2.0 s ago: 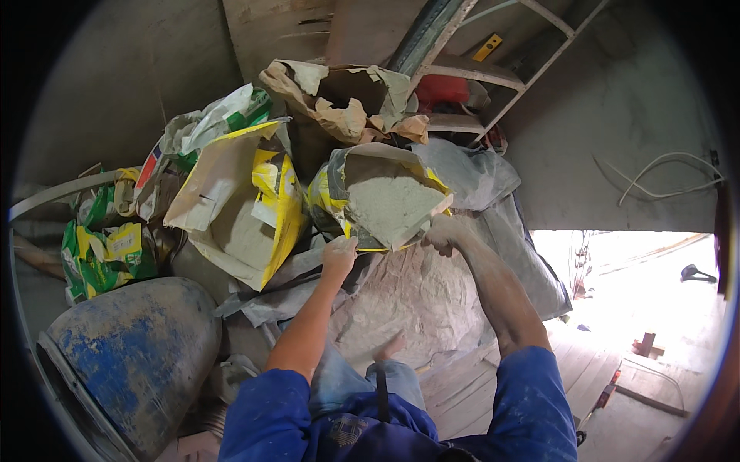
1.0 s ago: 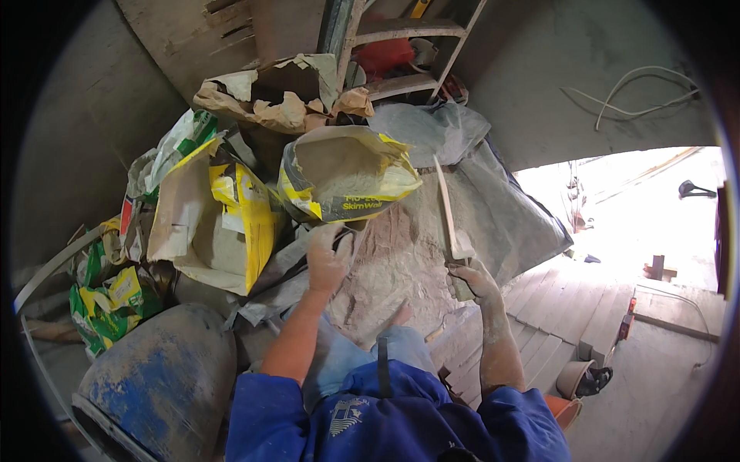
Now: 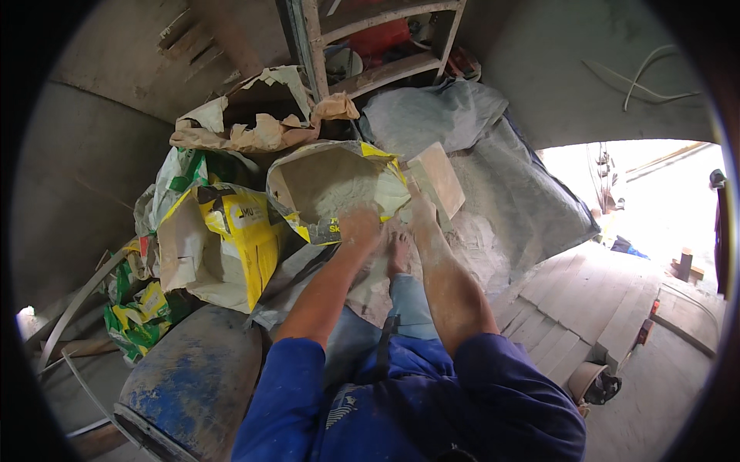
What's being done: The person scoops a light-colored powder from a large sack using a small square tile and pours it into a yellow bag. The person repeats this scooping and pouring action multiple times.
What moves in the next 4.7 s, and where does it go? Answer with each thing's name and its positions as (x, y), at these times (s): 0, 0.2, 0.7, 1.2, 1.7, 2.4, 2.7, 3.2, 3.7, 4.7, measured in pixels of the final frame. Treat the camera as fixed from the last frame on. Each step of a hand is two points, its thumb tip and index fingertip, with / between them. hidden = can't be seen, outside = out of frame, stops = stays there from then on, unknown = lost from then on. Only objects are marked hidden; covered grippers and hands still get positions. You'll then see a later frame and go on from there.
small square tile scoop: (437, 181) (436, 170) (353, 120) (399, 134) (396, 143) (406, 136) (477, 187) (506, 271) (510, 289) (485, 305)
yellow and grey SkimWall bag: (336, 193) (337, 192) (295, 179) (306, 184) (311, 189) (312, 181) stops
left hand: (378, 225)/(370, 208) (376, 224)/(374, 221) (304, 197)/(306, 188) (354, 223)/(350, 215) (291, 227)/(284, 236) (285, 218)/(288, 227) (270, 216)/(277, 231) (290, 341)/(293, 350) (301, 319)/(304, 321) (337, 369)/(328, 367)
right hand: (410, 179)/(409, 188) (394, 195)/(409, 194) (320, 167)/(327, 154) (369, 189)/(374, 176) (369, 193)/(371, 177) (386, 178)/(386, 174) (456, 228)/(456, 225) (485, 297)/(485, 297) (489, 319)/(491, 317) (480, 334)/(481, 332)

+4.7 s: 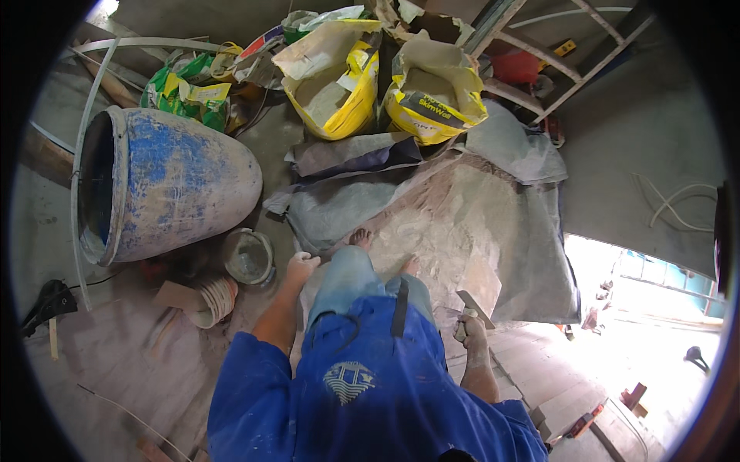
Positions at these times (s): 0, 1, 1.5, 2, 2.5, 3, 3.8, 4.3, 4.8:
small square tile scoop: (479, 291) (376, 233) (374, 227) (427, 261) (484, 327) (479, 336) (475, 268) (449, 165) (442, 149)
large grey woven sack sheet: (347, 191) (347, 191) (357, 191) (359, 172) (409, 179) (398, 202) (378, 207) stops
left hand: (319, 259)/(308, 256) (332, 198)/(325, 174) (341, 222)/(340, 201) (338, 173)/(337, 167) (403, 159)/(395, 153) (377, 221)/(374, 214) (396, 230)/(393, 222) (400, 230)/(397, 225) (419, 235)/(417, 228)
right hand: (459, 316)/(461, 316) (375, 257)/(380, 254) (371, 250)/(375, 247) (419, 296)/(421, 291) (471, 353)/(475, 349) (470, 365)/(472, 362) (469, 307)/(469, 304) (456, 200)/(456, 196) (448, 175)/(447, 166)

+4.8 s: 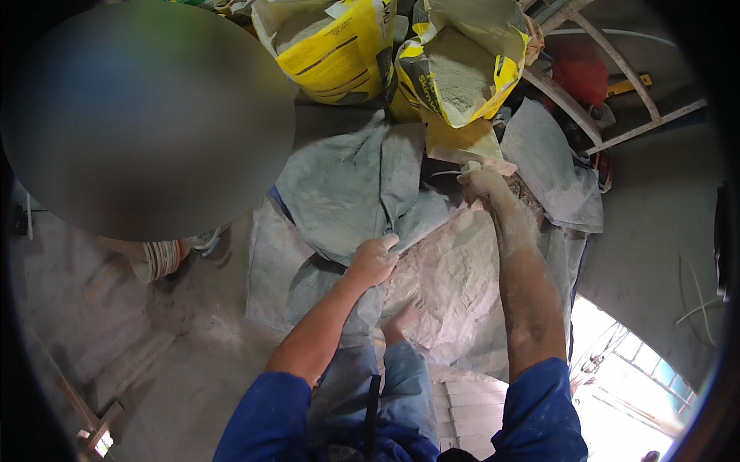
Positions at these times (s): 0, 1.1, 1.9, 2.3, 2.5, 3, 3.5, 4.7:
small square tile scoop: (462, 140) (457, 258) (424, 222) (423, 217) (428, 227) (416, 232) (406, 234) hidden
yellow and grey SkimWall bag: (457, 64) (457, 64) (457, 64) (457, 64) (457, 64) (438, 105) (452, 94) (464, 99)
large grey woven sack sheet: (347, 191) (368, 195) (355, 187) (349, 192) (344, 202) (369, 220) (368, 200) (377, 214)
left hand: (394, 253)/(395, 242) (384, 247)/(365, 216) (392, 249)/(390, 244) (400, 258)/(399, 256) (397, 266)/(397, 263) (443, 144)/(438, 115) (430, 80)/(436, 69) (442, 134)/(406, 117)
right hand: (461, 179)/(464, 168) (438, 281)/(434, 281) (401, 227)/(395, 245) (398, 231)/(400, 249) (395, 239)/(396, 245) (388, 236)/(382, 237) (378, 237)/(372, 235) (401, 251)/(392, 250)

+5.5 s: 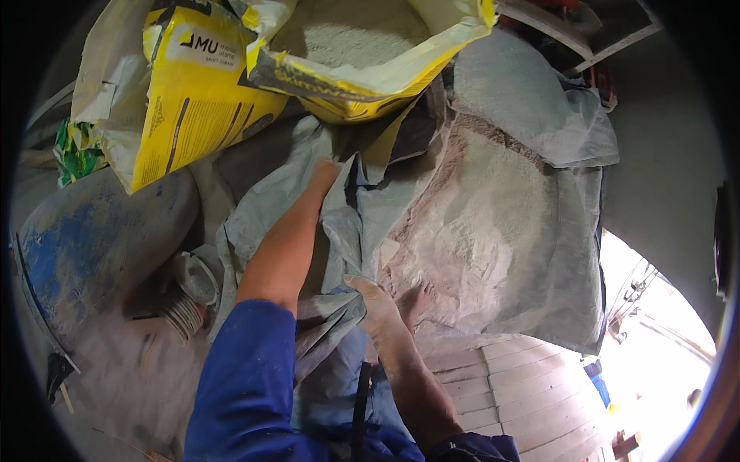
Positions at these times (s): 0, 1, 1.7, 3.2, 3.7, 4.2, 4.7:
small square tile scoop: (387, 252) (395, 263) (402, 264) (394, 291) (422, 249) (481, 243) (481, 237)
yellow and grey SkimWall bag: (361, 60) (361, 60) (361, 60) (368, 42) (379, 35) stops
large grey woven sack sheet: (335, 231) (334, 237) (332, 240) (340, 228) (339, 199) (326, 212) (330, 198)
left hand: (344, 161)/(337, 161) (339, 156)/(329, 155) (343, 178)/(333, 176) (370, 103)/(356, 81) (386, 249)/(353, 205) (304, 232)/(316, 224) (343, 248)/(346, 241)
right hand: (348, 277)/(342, 272) (354, 283)/(344, 280) (366, 292)/(359, 287) (366, 308)/(367, 296) (389, 301)/(390, 303) (455, 272)/(457, 276) (469, 268)/(476, 270)

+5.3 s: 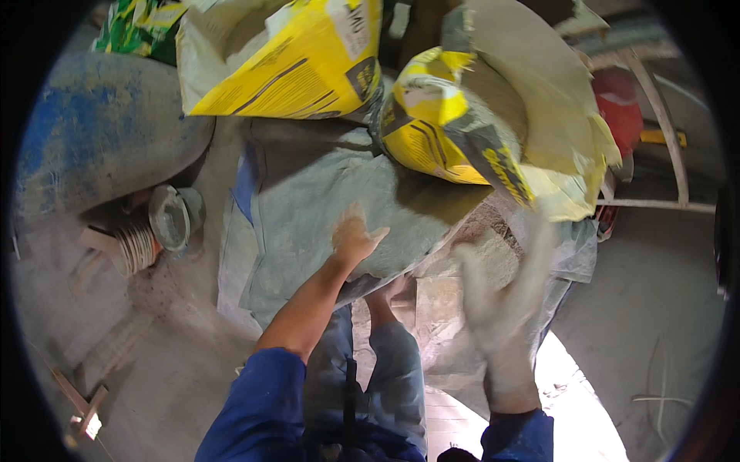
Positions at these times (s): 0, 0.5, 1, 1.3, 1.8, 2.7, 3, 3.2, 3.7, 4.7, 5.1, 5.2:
yellow and grey SkimWall bag: (491, 121) (456, 119) (460, 105) (443, 89) (480, 121) (485, 112) (496, 108) (515, 108) (521, 123) (455, 159) (479, 164) (478, 167)
large grey woven sack sheet: (335, 208) (342, 222) (347, 229) (347, 227) (350, 227) (356, 240) (316, 220) stops
left hand: (384, 232)/(357, 204) (385, 228)/(358, 198) (382, 229)/(381, 222) (386, 228)/(384, 223) (395, 221)/(392, 224) (430, 260)/(425, 258) (458, 216)/(415, 178) (475, 136)/(436, 88) (461, 124)/(465, 116) (380, 162)/(390, 165) (391, 167)/(400, 167) (388, 167)/(398, 168)
right hand: (464, 249)/(523, 207) (460, 207)/(474, 202) (539, 141)/(545, 118) (443, 112)/(426, 77) (464, 103)/(480, 100) (478, 109)/(487, 119) (445, 110)/(460, 123) (450, 111)/(463, 122) (600, 143)/(621, 135) (492, 205)/(488, 209) (560, 215)/(552, 206) (552, 205)/(548, 195)

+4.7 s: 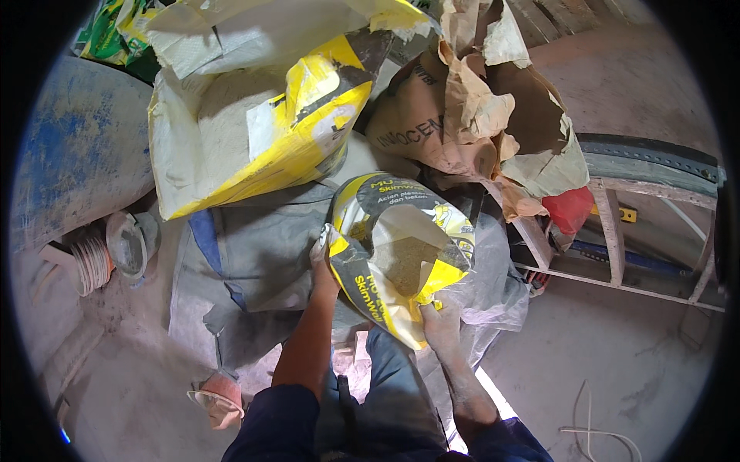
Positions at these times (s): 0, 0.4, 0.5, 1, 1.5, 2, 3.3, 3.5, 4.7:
yellow and grey SkimWall bag: (399, 252) (419, 257) (419, 257) (411, 244) (412, 246) (402, 250) (301, 218) stops
large torn yellow mortar bag: (266, 113) (266, 113) (266, 113) (266, 113) (266, 113) (266, 113) (255, 98) (251, 93) (212, 82)
left hand: (331, 235)/(340, 236) (340, 245)/(349, 244) (338, 243)/(347, 244) (352, 238)/(360, 237) (363, 235)/(361, 229) (345, 244)/(352, 241) (239, 138)/(233, 133) (233, 131)/(240, 130) (216, 124)/(200, 112)
right hand: (424, 298)/(421, 300) (486, 302)/(480, 292) (481, 290)/(479, 279) (455, 249)/(459, 233) (450, 249)/(456, 231) (488, 291)/(501, 275) (404, 52)/(402, 63) (402, 42)/(400, 61) outside/(328, 16)

